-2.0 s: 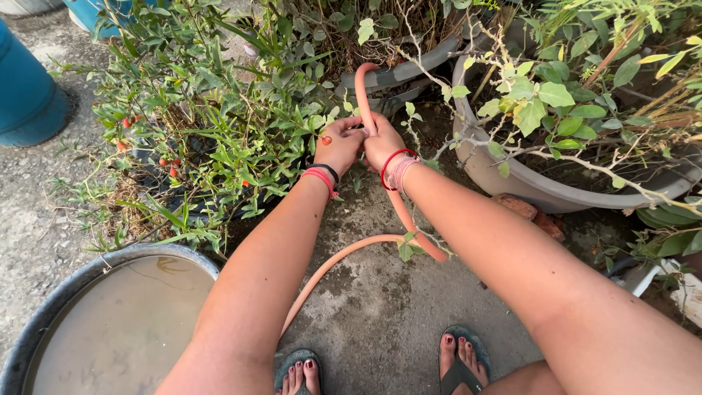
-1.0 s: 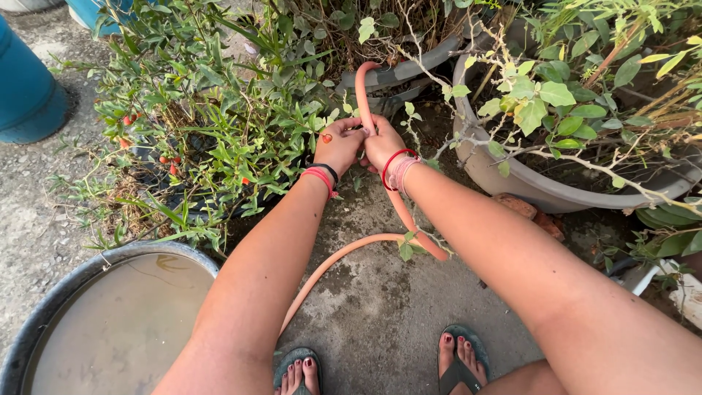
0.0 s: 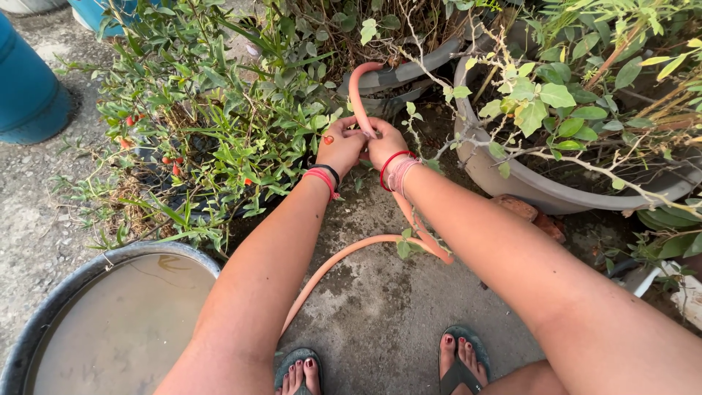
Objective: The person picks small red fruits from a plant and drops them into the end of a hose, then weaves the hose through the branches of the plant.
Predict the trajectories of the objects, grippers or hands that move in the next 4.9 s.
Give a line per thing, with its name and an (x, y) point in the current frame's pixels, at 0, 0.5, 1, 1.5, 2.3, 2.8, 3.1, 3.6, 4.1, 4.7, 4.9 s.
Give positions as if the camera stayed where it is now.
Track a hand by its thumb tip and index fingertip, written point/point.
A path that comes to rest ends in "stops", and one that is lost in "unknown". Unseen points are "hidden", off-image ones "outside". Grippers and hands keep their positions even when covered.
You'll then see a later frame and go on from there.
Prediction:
orange garden hose: (406, 208) (394, 238) (389, 238) (389, 238) (394, 235) (402, 203) (397, 204) (388, 204) (332, 222) (351, 215) (353, 211)
left hand: (365, 134)/(359, 118) (367, 128)/(355, 104) (367, 123)/(351, 94) (367, 122)/(352, 93) (365, 132)/(354, 114) (369, 132)/(347, 110) (396, 141)/(381, 127) (376, 127)/(381, 111) (356, 125)/(366, 116) (364, 134)/(365, 124) (359, 126)/(358, 115)
right hand: (364, 138)/(358, 121) (364, 124)/(360, 104) (366, 120)/(363, 95) (366, 121)/(364, 96) (362, 129)/(364, 108) (384, 110)/(385, 102) (406, 88)/(403, 87) (389, 94)/(377, 107) (397, 95)/(390, 103) (376, 107)/(381, 88) (386, 100)/(386, 90)

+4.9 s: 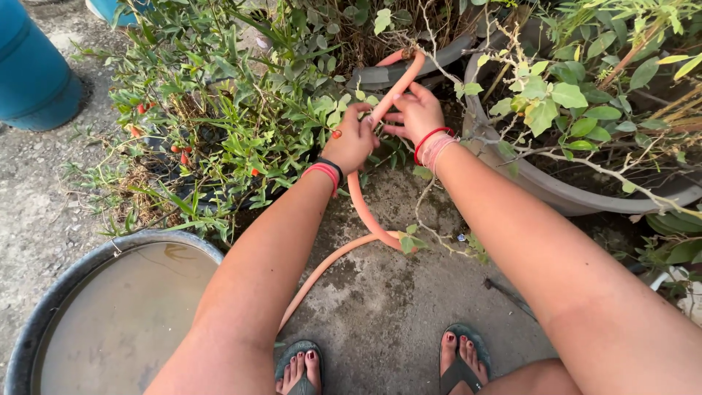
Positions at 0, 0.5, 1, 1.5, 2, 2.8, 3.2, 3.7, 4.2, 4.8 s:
orange garden hose: (360, 205) (366, 200) (392, 199) (406, 194) (404, 198) (424, 198) (432, 200) (433, 200) (424, 198) (427, 202)
left hand: (369, 119)/(368, 109) (362, 104)/(359, 105) (382, 126)/(374, 116) (385, 129)/(373, 110) (386, 146)/(371, 121) (381, 147)/(370, 122) (382, 147)/(371, 121) (383, 143)/(373, 117) (383, 141)/(374, 114) (384, 146)/(383, 118)
right hand: (397, 94)/(397, 84) (386, 99)/(380, 101) (381, 113)/(398, 83) (381, 116)/(397, 77) (389, 104)/(399, 88) (399, 102)/(401, 93) (398, 119)/(399, 103) (400, 115)/(404, 97) (396, 122)/(404, 93) (380, 121)/(389, 83)

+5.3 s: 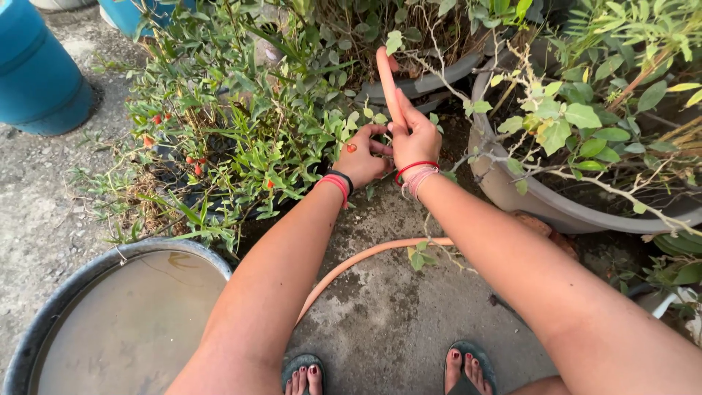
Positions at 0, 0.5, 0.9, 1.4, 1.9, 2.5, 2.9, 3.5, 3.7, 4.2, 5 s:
orange garden hose: (400, 242) (432, 204) (443, 211) (401, 245) (416, 210) (388, 213) (388, 209) (404, 209) (396, 213) (400, 211) (393, 221)
left hand: (391, 164)/(386, 130) (390, 165)/(385, 137) (385, 147)/(376, 122) (380, 141)/(374, 129) (376, 134)/(372, 125) (378, 126)/(387, 151) (346, 88)/(379, 105) (371, 116)/(365, 119) (366, 117)/(359, 115) (387, 160)/(385, 153) (381, 165)/(378, 148)
right hand: (393, 125)/(400, 90) (392, 130)/(394, 121) (404, 115)/(407, 92) (385, 141)/(385, 122) (401, 123)/(407, 105) (393, 105)/(387, 107) (369, 104)/(352, 116) (363, 143)/(356, 140) (365, 135)/(363, 144) (371, 124)/(369, 119) (372, 124)/(380, 96)

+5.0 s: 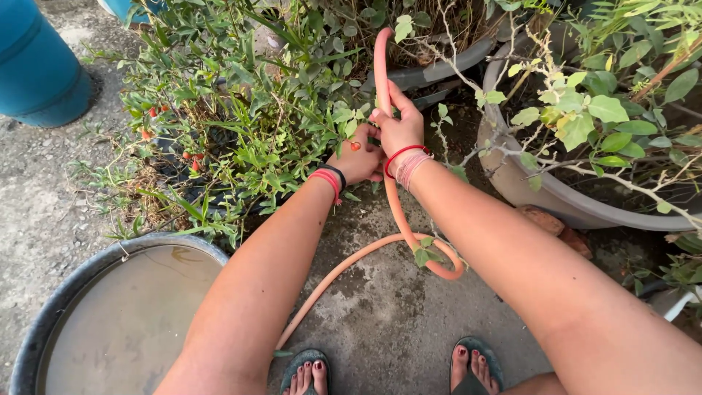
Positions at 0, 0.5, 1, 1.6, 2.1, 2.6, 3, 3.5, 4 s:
orange garden hose: (397, 211) (397, 212) (397, 212) (399, 210) (391, 213) (410, 209) (420, 209) (434, 214) (429, 206)
left hand: (384, 154)/(381, 137) (385, 150)/(383, 137) (384, 152)/(382, 140) (392, 154)/(390, 138) (428, 140)/(429, 134) (452, 135)/(460, 117) (466, 127)/(465, 97) (466, 161)/(454, 159) (463, 129)/(454, 127)
right hand: (375, 112)/(384, 81) (376, 111)/(386, 80) (376, 114)/(384, 83) (393, 107)/(406, 86) (451, 115)/(468, 106) (455, 112)/(510, 96) (462, 96)/(528, 80) (477, 110)/(488, 107) (466, 111)/(504, 99)

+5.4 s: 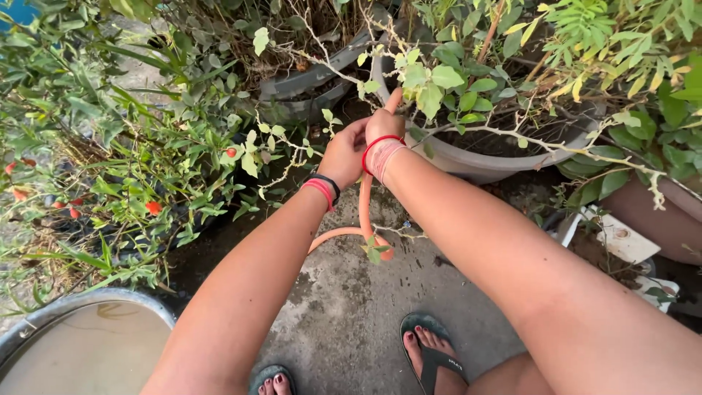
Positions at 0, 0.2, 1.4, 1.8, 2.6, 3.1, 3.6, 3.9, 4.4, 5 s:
left hand: (381, 146)/(377, 119) (377, 145)/(375, 120) (373, 148)/(371, 121) (376, 151)/(372, 121) (375, 151)/(370, 121) (373, 151)/(370, 121) (372, 152)/(369, 120) (372, 151)/(368, 122) (370, 155)/(354, 112) (360, 162)/(356, 119)
right hand: (382, 112)/(376, 118) (380, 114)/(373, 120) (376, 116)/(365, 122) (376, 114)/(369, 120) (376, 115)/(369, 121) (375, 116)/(368, 120) (374, 113)/(367, 120) (371, 114)/(379, 120) (356, 102)/(370, 88) (357, 107)/(372, 95)

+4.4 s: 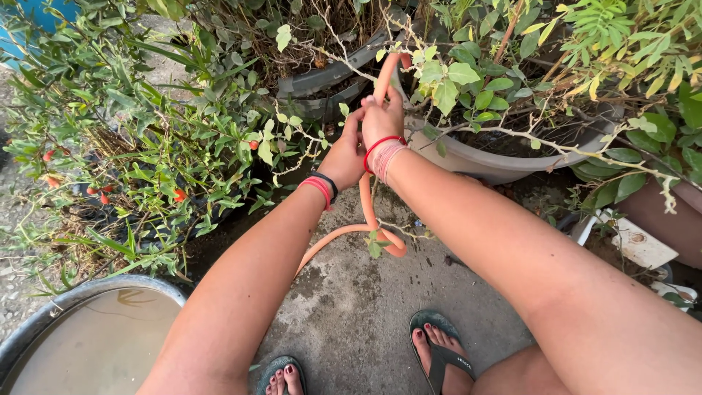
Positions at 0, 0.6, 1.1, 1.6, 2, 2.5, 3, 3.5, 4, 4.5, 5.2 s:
left hand: (381, 151)/(366, 108) (371, 158)/(367, 115) (376, 157)/(367, 115) (375, 157)/(365, 115) (376, 158)/(366, 115) (375, 157)/(367, 114) (376, 159)/(371, 163) (364, 202)/(371, 164) (363, 145)/(365, 170) stops
right hand: (368, 98)/(383, 84) (369, 103)/(384, 91) (369, 106)/(386, 90) (367, 108)/(386, 86) (368, 107)/(386, 85) (369, 105)/(388, 85) (379, 97)/(389, 87) (376, 108)/(381, 96) (381, 84)/(382, 89) (396, 99)/(405, 86) (409, 92)/(415, 89)

